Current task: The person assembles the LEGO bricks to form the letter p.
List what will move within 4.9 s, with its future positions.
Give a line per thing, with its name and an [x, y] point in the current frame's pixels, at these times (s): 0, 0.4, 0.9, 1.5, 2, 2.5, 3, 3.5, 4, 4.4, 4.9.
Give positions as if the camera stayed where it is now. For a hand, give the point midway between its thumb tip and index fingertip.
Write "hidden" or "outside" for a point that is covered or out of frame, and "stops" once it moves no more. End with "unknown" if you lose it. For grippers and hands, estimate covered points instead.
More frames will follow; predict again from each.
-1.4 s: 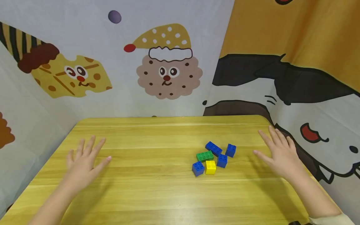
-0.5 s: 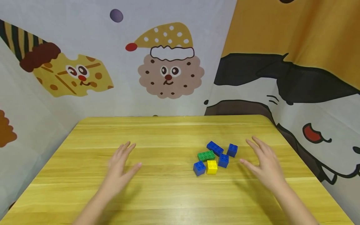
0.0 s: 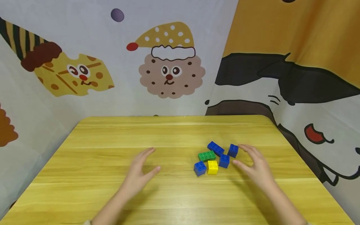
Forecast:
blue square brick: [200, 169] [200, 169] [200, 169] [200, 169] [200, 169] [200, 168] [200, 167] [194, 168] [188, 170] [183, 173] [176, 175]
left hand: [158, 159] [170, 161] [183, 163] [192, 167] [196, 167] [201, 168] [202, 169] [195, 169] [189, 171] [184, 174] [177, 176]
right hand: [238, 154] [234, 156] [231, 159] [230, 160] [228, 161] [228, 161] [228, 162] [229, 162] [231, 159] [231, 158] [227, 160]

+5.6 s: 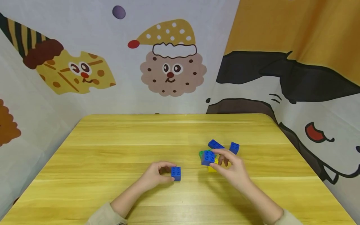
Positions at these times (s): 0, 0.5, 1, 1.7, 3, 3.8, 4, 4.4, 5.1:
blue square brick: [209, 158] [197, 161] [188, 162] [180, 164] [176, 168] stops
right hand: [212, 160] [201, 162] [191, 163] [183, 165] [179, 168] stops

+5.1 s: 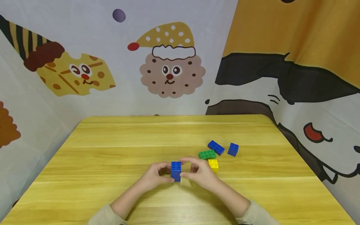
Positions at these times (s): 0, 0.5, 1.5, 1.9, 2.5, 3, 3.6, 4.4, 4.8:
flat green brick: [207, 154] [207, 154] [207, 154] [207, 154] [206, 154] [206, 154] [206, 153] [205, 147] [202, 147]
right hand: [180, 168] [189, 160] [211, 147] [212, 150] [212, 153] [212, 155] [211, 152] [210, 148] [206, 148]

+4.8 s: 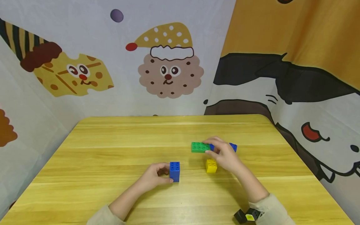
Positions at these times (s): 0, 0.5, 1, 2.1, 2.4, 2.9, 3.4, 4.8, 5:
flat green brick: [200, 148] [196, 150] [191, 153] [184, 162] [183, 163] [181, 164] [180, 164] stops
left hand: [175, 176] [175, 176] [174, 171] stops
right hand: [205, 148] [200, 151] [196, 154] [188, 162] [187, 163] [184, 164] [183, 165] stops

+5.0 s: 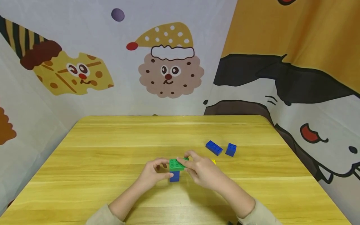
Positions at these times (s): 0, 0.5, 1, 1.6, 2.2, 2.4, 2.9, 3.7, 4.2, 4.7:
right hand: [182, 165] [182, 166] [184, 166] [195, 164] [207, 163] [211, 163] [213, 163] stops

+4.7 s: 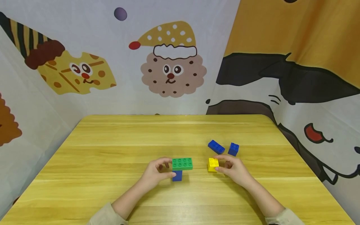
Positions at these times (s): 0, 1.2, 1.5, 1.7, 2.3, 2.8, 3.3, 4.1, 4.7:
yellow square brick: [213, 164] [214, 159] [213, 158] [212, 157] [206, 153] [199, 150] [190, 152] [181, 155] [178, 157]
right hand: [217, 163] [216, 159] [216, 158] [215, 157] [210, 153] [203, 150] [193, 151] [183, 154] [180, 156]

